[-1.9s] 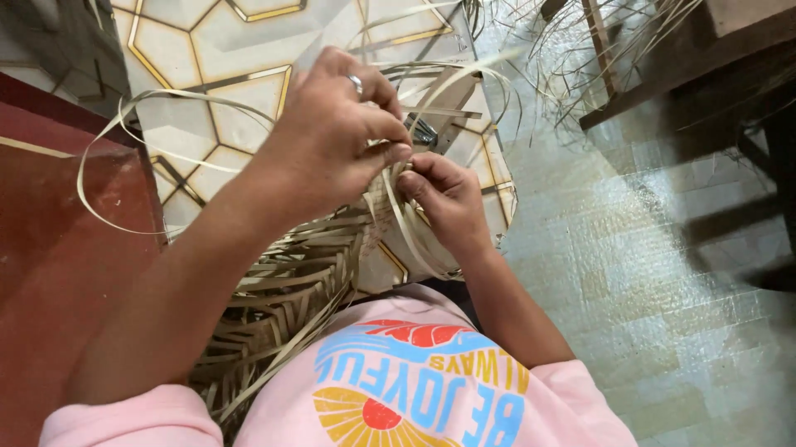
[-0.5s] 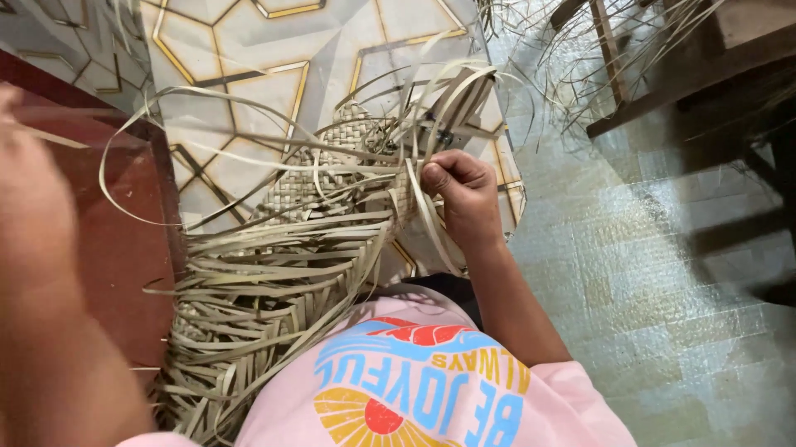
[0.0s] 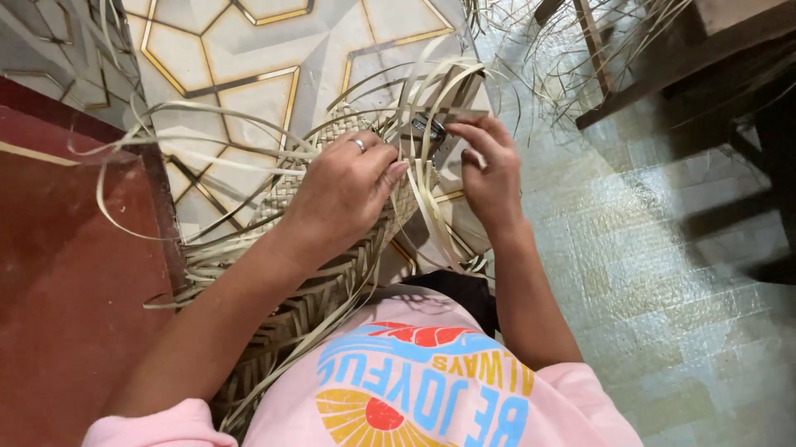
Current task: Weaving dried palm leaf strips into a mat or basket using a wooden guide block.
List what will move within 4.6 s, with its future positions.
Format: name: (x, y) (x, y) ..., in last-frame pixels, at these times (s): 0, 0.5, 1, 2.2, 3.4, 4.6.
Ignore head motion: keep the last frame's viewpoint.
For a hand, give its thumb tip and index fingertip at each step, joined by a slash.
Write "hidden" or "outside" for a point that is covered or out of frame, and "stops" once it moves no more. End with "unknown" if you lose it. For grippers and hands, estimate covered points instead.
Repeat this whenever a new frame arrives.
woven palm leaf piece with loose strips: (342, 263) (336, 240) (337, 257) (343, 251) (342, 240) (344, 243)
wooden guide block with black band: (438, 117) (435, 120) (425, 129) stops
left hand: (404, 167)/(395, 164) (394, 172)/(374, 184) (374, 198)/(372, 202) (394, 167)/(382, 168) (388, 142)/(394, 140) (396, 153)/(407, 153)
right hand: (461, 148)/(447, 130) (416, 162)/(407, 125) (429, 193)/(418, 189) (381, 180)/(382, 184) (399, 187)/(390, 175) (384, 187)/(387, 203)

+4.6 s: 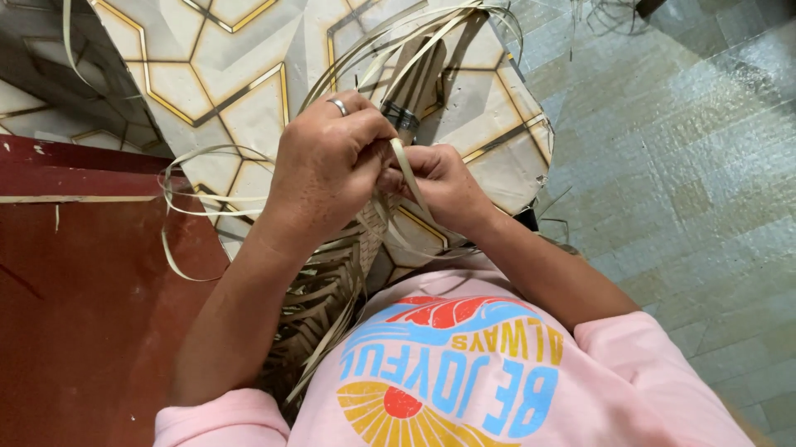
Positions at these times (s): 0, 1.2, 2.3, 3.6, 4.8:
woven palm leaf piece with loose strips: (348, 248) (346, 273) (319, 295) (319, 268) (337, 266)
left hand: (376, 143)/(387, 140) (339, 189)/(351, 183) (373, 178)/(368, 188) (367, 176)/(364, 194) (383, 182)/(375, 180)
right hand: (378, 180)/(390, 193) (379, 191)/(384, 187) (391, 178)/(396, 178) (380, 196)/(385, 181) (378, 145)/(392, 140)

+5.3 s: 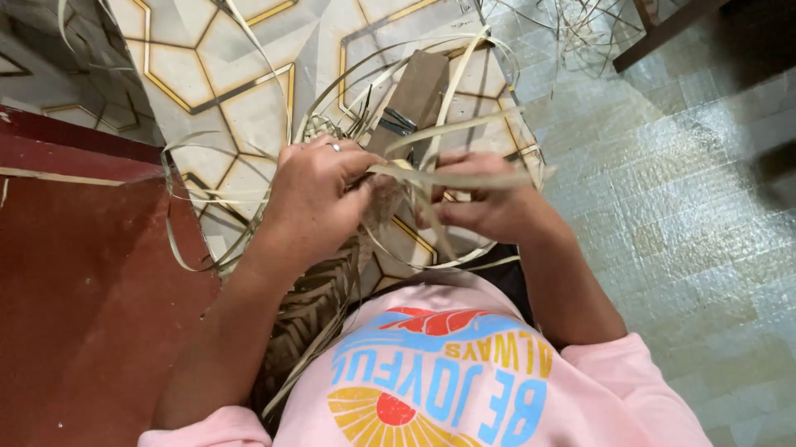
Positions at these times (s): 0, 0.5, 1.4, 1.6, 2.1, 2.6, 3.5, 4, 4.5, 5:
woven palm leaf piece with loose strips: (336, 267) (343, 271) (318, 244) (313, 264) (311, 261) (309, 257) (308, 258) (311, 254) (310, 253) (304, 258)
left hand: (383, 181)/(384, 181) (397, 178)/(380, 173) (212, 165)/(118, 155) (354, 185)/(352, 175) (350, 195)/(355, 189) (367, 201)/(366, 200) (386, 195)/(365, 209) (367, 183)/(369, 191) (378, 186)/(379, 188) (382, 188)/(388, 188)
right hand: (413, 220)/(425, 215) (424, 204)/(402, 174) (401, 180)/(403, 162) (395, 178)/(400, 168) (382, 186)/(387, 163) (391, 177)/(389, 167) (387, 173)/(384, 167) (404, 195)/(415, 188) (385, 214)/(381, 208) (399, 209)/(390, 205)

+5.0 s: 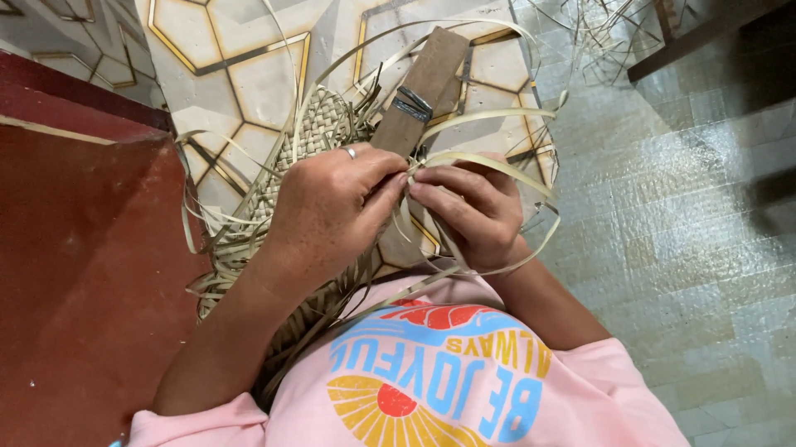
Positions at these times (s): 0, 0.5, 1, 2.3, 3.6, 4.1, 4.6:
woven palm leaf piece with loose strips: (313, 238) (307, 235) (304, 234) (342, 238) (350, 224) (346, 239) (346, 242)
left hand: (402, 173)/(407, 174) (416, 170)/(407, 169) (402, 168)/(407, 157) (381, 144)/(381, 159) (425, 78)/(420, 91) (426, 162)/(418, 146) (419, 136)/(414, 137)
right hand: (418, 196)/(408, 192) (427, 173)/(435, 159) (438, 206)/(432, 171) (503, 293)/(468, 269) (396, 180)/(409, 172) (408, 190)/(423, 148) (472, 205)/(470, 187)

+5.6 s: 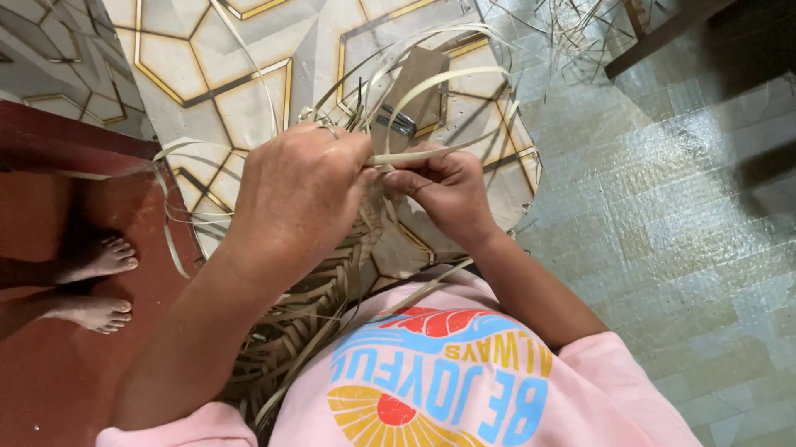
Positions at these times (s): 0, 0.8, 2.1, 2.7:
left hand: (366, 170)/(345, 172) (342, 157)/(363, 163) (399, 168)/(355, 169) (383, 177)/(382, 181)
right hand: (388, 177)/(387, 165) (397, 174)/(398, 167) (408, 168)/(408, 175) (403, 179)/(401, 176)

